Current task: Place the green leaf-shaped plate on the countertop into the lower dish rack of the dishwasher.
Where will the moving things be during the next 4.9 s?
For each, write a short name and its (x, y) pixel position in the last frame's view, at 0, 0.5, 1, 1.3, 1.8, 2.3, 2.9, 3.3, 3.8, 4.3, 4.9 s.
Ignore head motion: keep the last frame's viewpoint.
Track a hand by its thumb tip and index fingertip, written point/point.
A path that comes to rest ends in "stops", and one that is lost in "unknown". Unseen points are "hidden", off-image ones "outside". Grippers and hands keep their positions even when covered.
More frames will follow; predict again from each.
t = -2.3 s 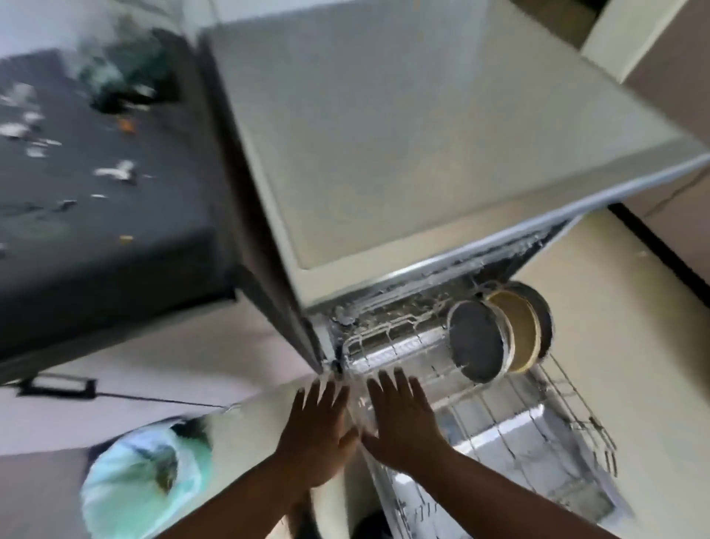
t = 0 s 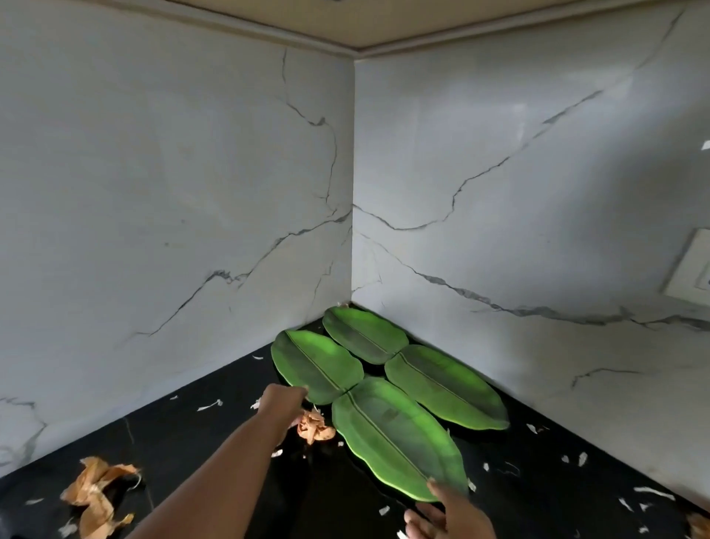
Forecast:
green leaf-shaped plate: hidden (321, 362) (331, 451) outside hidden hidden hidden hidden hidden hidden hidden
green leaf-shaped plate: (397, 437) (503, 479) outside hidden hidden hidden hidden hidden hidden hidden hidden

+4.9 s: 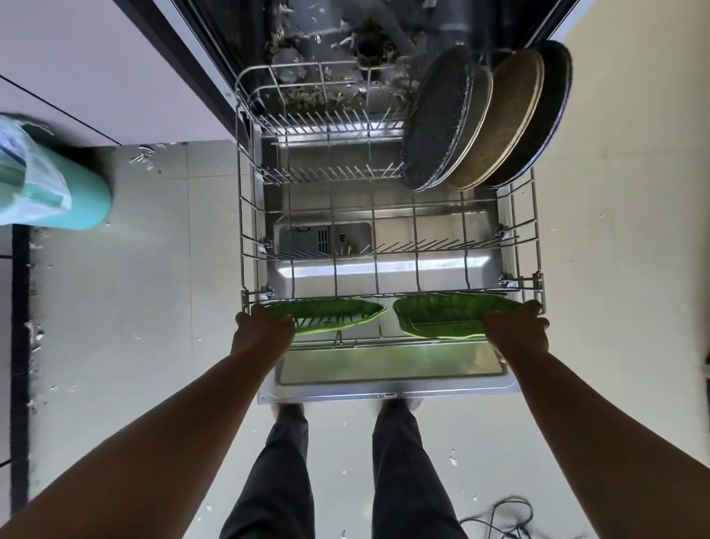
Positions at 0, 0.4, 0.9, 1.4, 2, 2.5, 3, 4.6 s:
left hand: (287, 318)/(263, 313) (271, 381)/(254, 343) outside unknown
right hand: (491, 318)/(529, 312) (421, 365)/(441, 320) outside unknown

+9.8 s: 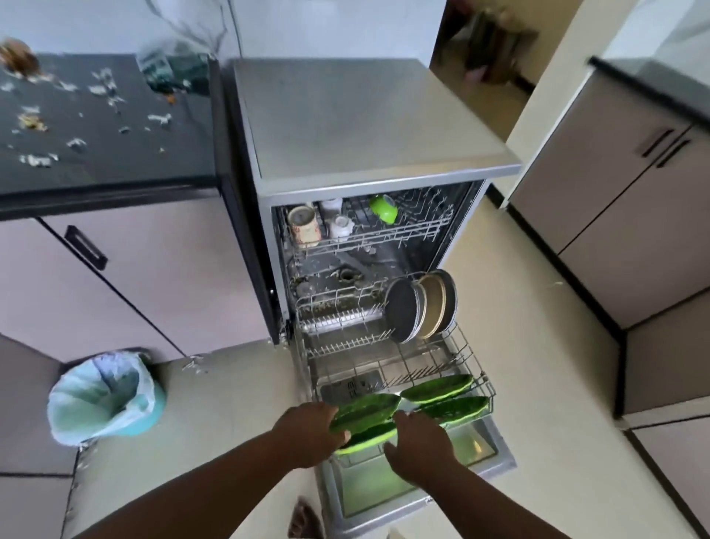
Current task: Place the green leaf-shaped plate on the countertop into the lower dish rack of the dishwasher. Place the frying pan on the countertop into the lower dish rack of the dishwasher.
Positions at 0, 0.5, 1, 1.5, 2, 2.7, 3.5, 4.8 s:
blue frying pan: hidden hidden hidden outside outside outside outside (369, 343)
left hand: (350, 430)/(336, 410) (310, 476)/(298, 422) outside/(70, 362) outside outside outside outside (331, 298)/(331, 294)
right hand: (384, 440)/(397, 414) (348, 459)/(369, 418) (103, 399)/(144, 347) outside outside outside outside (384, 354)/(395, 365)

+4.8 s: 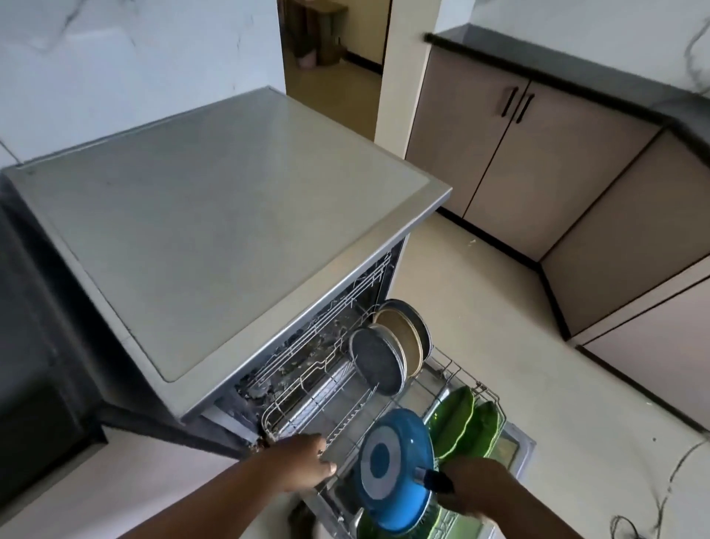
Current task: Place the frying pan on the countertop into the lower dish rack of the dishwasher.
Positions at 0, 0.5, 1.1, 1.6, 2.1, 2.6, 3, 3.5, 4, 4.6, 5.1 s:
blue frying pan: (396, 469) (370, 463) (366, 462) (369, 464) (370, 458) (371, 459) (371, 460) (371, 458) (372, 451) stops
left hand: (336, 459)/(325, 437) (352, 454)/(345, 422) (372, 485)/(362, 421) (378, 484)/(371, 427) (374, 474)/(365, 426) (374, 464)/(364, 426) (376, 476)/(363, 430) (375, 474)/(361, 430) (373, 480)/(358, 434) (379, 485)/(350, 437) outside/(350, 512)
right hand: (432, 493)/(443, 488) (399, 453)/(406, 447) (404, 448)/(395, 437) (401, 442)/(398, 434) (397, 425)/(394, 418) (402, 416)/(395, 410) (400, 412)/(401, 408) (401, 415)/(403, 402) (394, 455)/(402, 433) (374, 482)/(377, 446) (390, 538)/(385, 495)

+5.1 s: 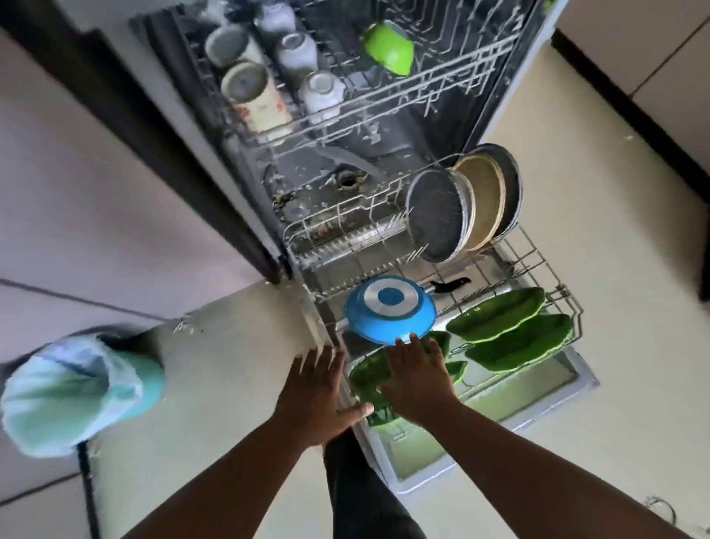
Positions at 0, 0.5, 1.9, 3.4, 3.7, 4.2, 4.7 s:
wire lower dish rack: (427, 295) (427, 295) (426, 266) (398, 203) stops
stainless steel dishwasher door: (444, 345) (444, 345) (444, 345) (444, 345) (444, 345) (435, 333) (491, 345)
left hand: (374, 402)/(342, 340) outside/(375, 524) (386, 383)/(403, 382) (344, 280)/(363, 281) (420, 462)/(441, 455) (414, 474)/(416, 454) (420, 513)/(450, 494)
right hand: (379, 384)/(390, 345) (428, 513)/(445, 480) (555, 313)/(507, 324) (487, 280)/(474, 299) (536, 402)/(536, 413) (541, 416)/(527, 415) (630, 397)/(597, 410)

